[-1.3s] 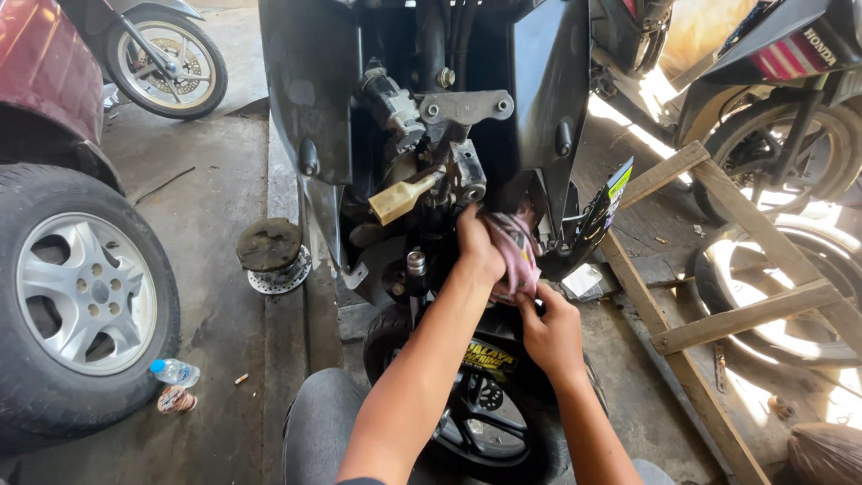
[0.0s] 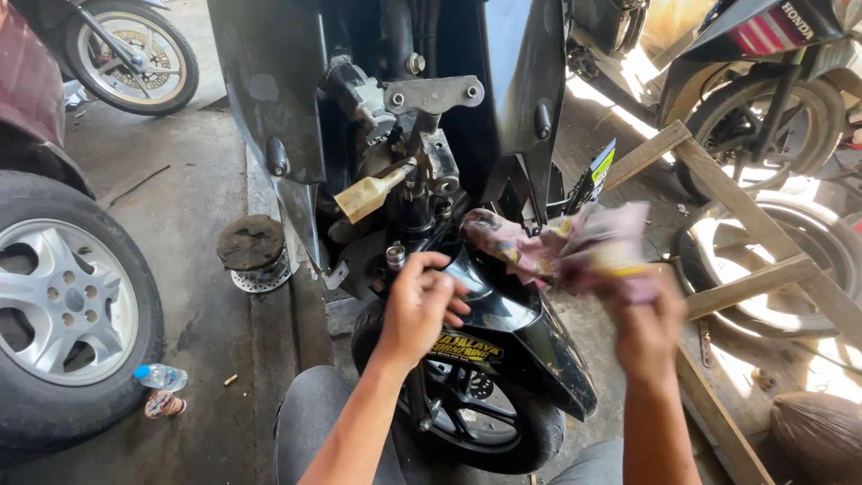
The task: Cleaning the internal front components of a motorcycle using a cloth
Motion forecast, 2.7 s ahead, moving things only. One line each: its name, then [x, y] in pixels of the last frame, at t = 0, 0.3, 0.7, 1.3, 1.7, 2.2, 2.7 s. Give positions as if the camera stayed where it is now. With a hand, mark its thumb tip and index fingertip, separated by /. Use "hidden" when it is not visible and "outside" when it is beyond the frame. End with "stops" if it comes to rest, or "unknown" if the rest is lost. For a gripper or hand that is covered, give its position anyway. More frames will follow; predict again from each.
pink patterned cloth: [572, 251] [481, 277] [505, 214] [499, 207] [504, 233] [518, 218] [526, 234]
left hand: [450, 282]/[447, 263] [458, 284]/[458, 264] [535, 221]/[530, 192] [551, 221]/[539, 181] [519, 244]/[515, 232] [539, 213]/[521, 207] [522, 206]/[510, 218]
right hand: [615, 307]/[615, 278] [520, 310]/[512, 299] [586, 191]/[569, 178] [546, 201]/[540, 193] [551, 196]/[543, 189] [545, 216]/[537, 214] [553, 239]/[538, 227]

